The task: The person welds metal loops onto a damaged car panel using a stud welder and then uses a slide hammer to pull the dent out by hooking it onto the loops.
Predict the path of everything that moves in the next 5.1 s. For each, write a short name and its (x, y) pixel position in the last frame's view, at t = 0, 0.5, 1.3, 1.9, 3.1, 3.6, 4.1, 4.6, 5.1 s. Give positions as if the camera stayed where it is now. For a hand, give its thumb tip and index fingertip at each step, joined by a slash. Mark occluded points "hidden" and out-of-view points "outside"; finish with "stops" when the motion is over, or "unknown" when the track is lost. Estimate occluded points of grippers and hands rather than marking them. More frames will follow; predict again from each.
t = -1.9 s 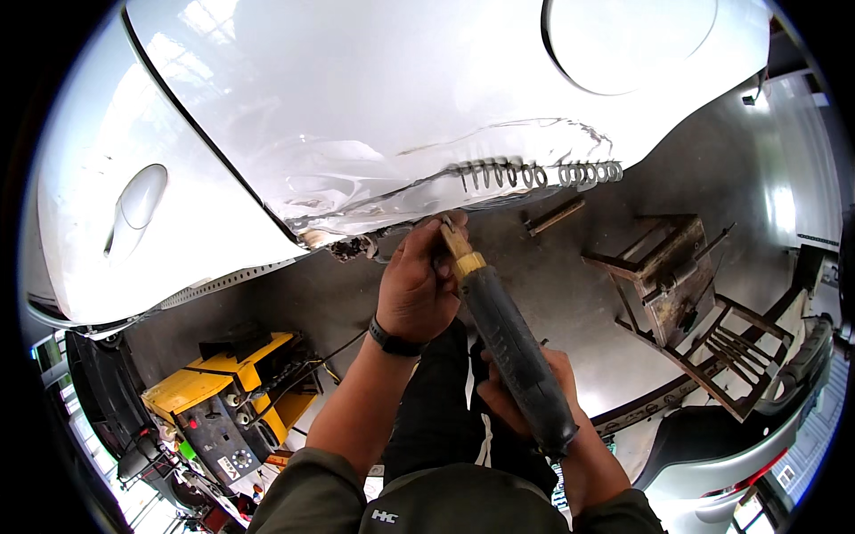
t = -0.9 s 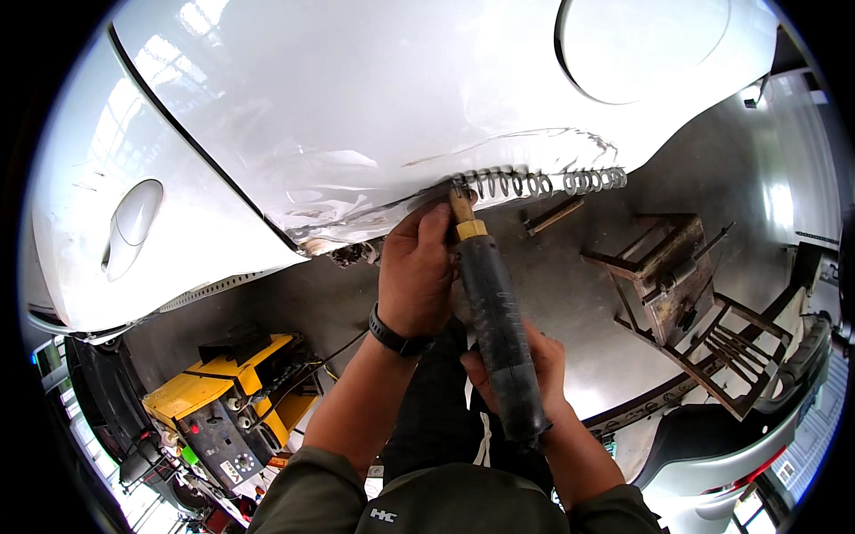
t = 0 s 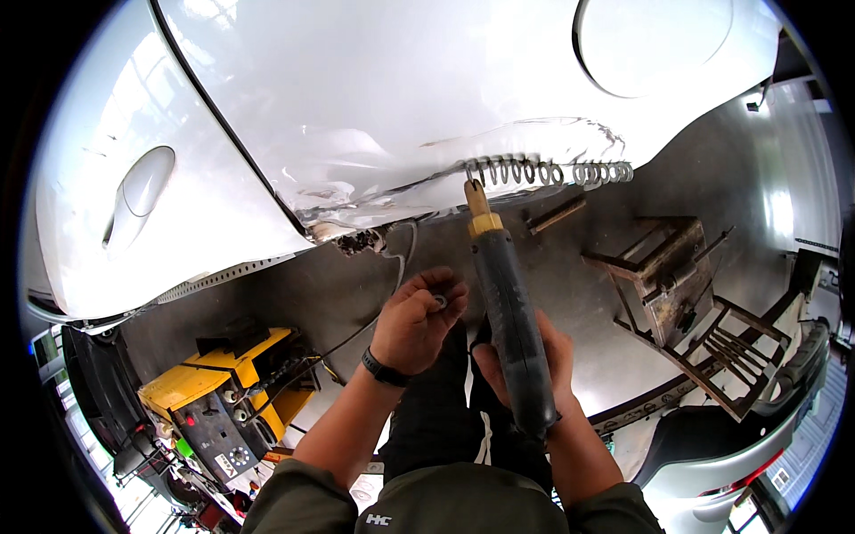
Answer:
black stud welder gun with brass tip: (509, 314) (515, 370) (513, 365) (511, 353) (492, 312) (489, 315) (489, 315) (492, 311) (566, 370)
small metal pulling loop: (440, 302) (436, 279) (443, 247) (447, 236) (456, 177) stops
left hand: (434, 300)/(449, 274) (431, 290)/(441, 269) (421, 240)/(448, 242) (426, 234)/(456, 236) (455, 209)/(470, 193) (441, 205)/(466, 191) (460, 225)/(469, 208) (428, 232)/(453, 220) (456, 331)/(469, 333)
right hand: (477, 353)/(495, 321) (492, 409)/(505, 384) (488, 414)/(495, 381) (482, 400)/(488, 370) (470, 354)/(483, 316) (479, 350)/(489, 328) (480, 350)/(489, 327) (477, 340)/(487, 308) (586, 389)/(586, 365)

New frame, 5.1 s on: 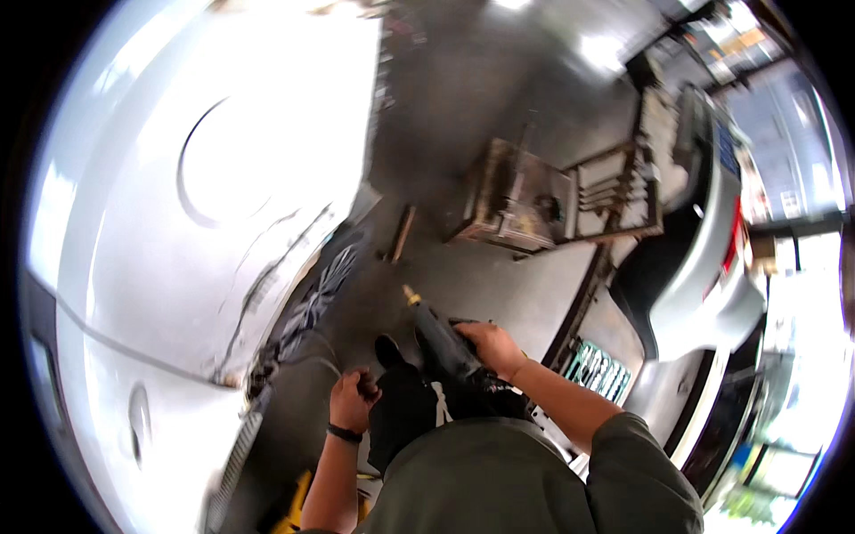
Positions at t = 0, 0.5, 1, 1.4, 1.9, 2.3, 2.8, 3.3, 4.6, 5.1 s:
black stud welder gun with brass tip: (446, 343) (545, 258) (535, 201) (540, 210) stops
long green-handled screwdriver: hidden (555, 185) (555, 185) (561, 189) (560, 184) (560, 178) (381, 317) (347, 345) (316, 353) (381, 326)
white rear car door: (120, 430) (120, 430) (120, 430) (120, 430) (120, 430) (120, 430) (120, 430) (120, 430) (120, 430) (101, 384)
left hand: (357, 376)/(367, 371) (363, 320)/(367, 324) (428, 311)/(432, 316) (440, 270)/(442, 276) (466, 281)/(459, 285) (447, 263)/(444, 257) (301, 384)/(309, 375) (301, 414)/(305, 407) (203, 452)/(196, 442) (139, 391)/(137, 395)
right hand: (472, 343)/(456, 329) (557, 265)/(553, 266) (547, 220)/(544, 208) (564, 213)/(565, 207) (559, 223)/(559, 224) (517, 202)/(514, 187) (352, 360)/(342, 354) (348, 318)/(342, 322) (322, 324)/(319, 339) (396, 304)/(392, 317)

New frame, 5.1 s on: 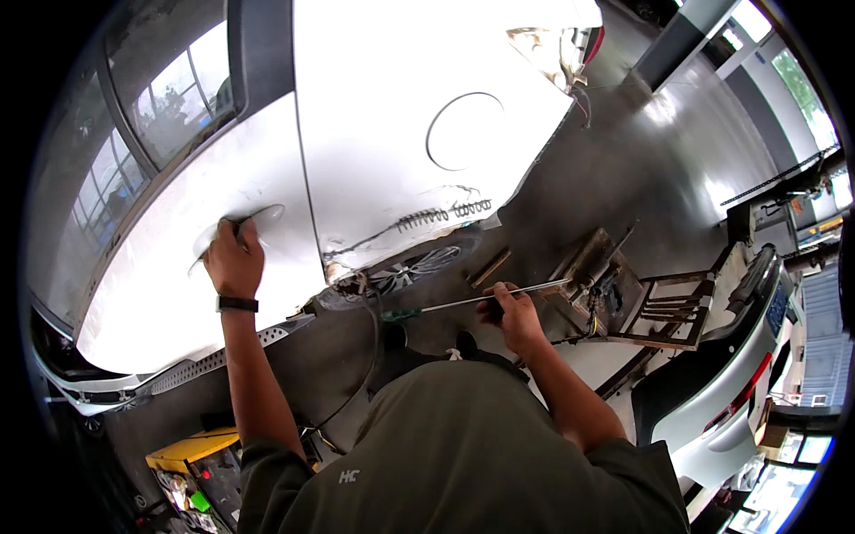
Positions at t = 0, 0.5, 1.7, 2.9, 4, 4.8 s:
long green-handled screwdriver: (470, 300) (496, 303) (452, 284) (332, 286) (348, 269) (359, 256)
white rear car door: (194, 200) (171, 313) (195, 468) (226, 283) stops
left hand: (248, 222)/(238, 226) (224, 367)/(234, 367) (367, 488)/(368, 497) (274, 332)/(268, 323) (274, 310)/(271, 298) (284, 291)/(283, 276)
right hand: (500, 283)/(489, 293) (517, 283)/(508, 294) (466, 264)/(456, 277) (341, 266)/(334, 281) (353, 252)/(344, 270) (370, 243)/(356, 261)

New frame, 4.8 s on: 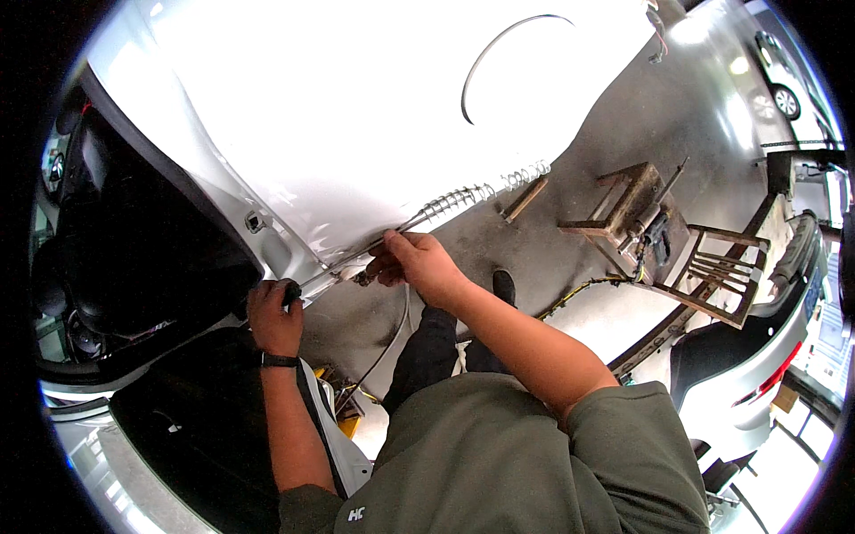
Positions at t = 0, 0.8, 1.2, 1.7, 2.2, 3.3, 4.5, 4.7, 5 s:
white rear car door: (211, 447) (211, 447) (211, 447) (211, 447) (211, 447) (211, 447) (249, 466) (260, 477) (263, 483)
left hand: (294, 301)/(287, 285) (294, 298)/(288, 281) (292, 296)/(286, 278) (293, 295)/(286, 279) (298, 299)/(294, 279) (300, 297)/(290, 271) (362, 498)/(323, 480) (383, 491)/(333, 473) (391, 484)/(353, 475)
right hand: (388, 233)/(374, 255) (392, 229)/(376, 252) (393, 228)/(378, 249) (393, 227)/(377, 251) (388, 232)/(377, 253) (380, 238)/(374, 258) (641, 210)/(649, 209) (648, 213)/(654, 211) (654, 201)/(651, 207)

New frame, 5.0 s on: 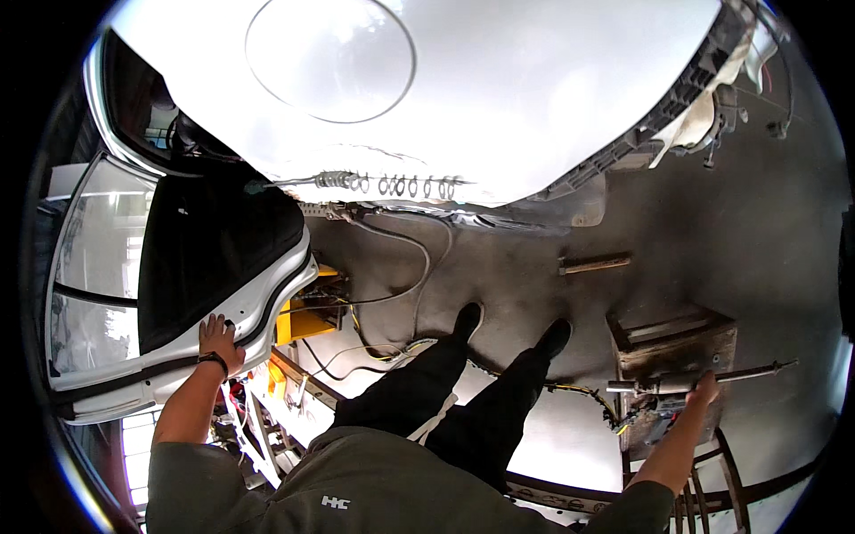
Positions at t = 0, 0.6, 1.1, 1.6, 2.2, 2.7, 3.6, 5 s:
steel slide hammer with hook: (699, 382) (596, 412) (183, 372) (209, 369) (215, 377) (221, 409) (213, 372) (211, 434)
white rear car door: (180, 280) (174, 284) (161, 275) (166, 267) (160, 260) (158, 243) (162, 256) (192, 190)
left hand: (241, 353)/(232, 328) (270, 341)/(263, 325) (277, 335)/(272, 316) (278, 321)/(275, 306) (279, 317)/(276, 302) (278, 311)/(274, 302) (280, 317)/(276, 304) (334, 430)/(353, 434)
right hand: (713, 369)/(706, 373) (591, 357)/(585, 361) (332, 354)/(340, 372) (340, 349)/(353, 365) (347, 352)/(359, 367) (338, 396)/(351, 409) (349, 352)/(359, 368) (318, 354)/(330, 374)

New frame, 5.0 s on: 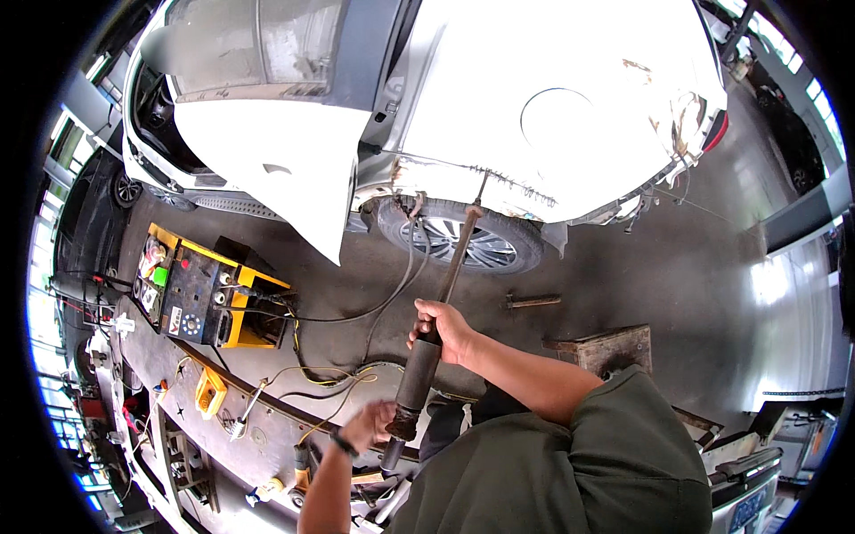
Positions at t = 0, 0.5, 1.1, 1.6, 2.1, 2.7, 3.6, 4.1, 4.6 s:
steel slide hammer with hook: (441, 307) (442, 307) (442, 314) (432, 327) (437, 317) (442, 309) (452, 302) (441, 302) (437, 301)
left hand: (381, 403)/(397, 409) (418, 454)/(416, 449) (417, 461)/(415, 461) (410, 469)/(405, 462) (407, 477)/(407, 464) (421, 184)/(422, 167) (441, 188)/(452, 170) stops
right hand: (415, 301)/(429, 318) (420, 303)/(432, 319) (412, 330)/(413, 334) (443, 265)/(440, 268) (417, 332)/(413, 341) (427, 328)/(414, 351) (430, 327)/(425, 347) (423, 329)/(412, 350) (417, 325)/(405, 351)

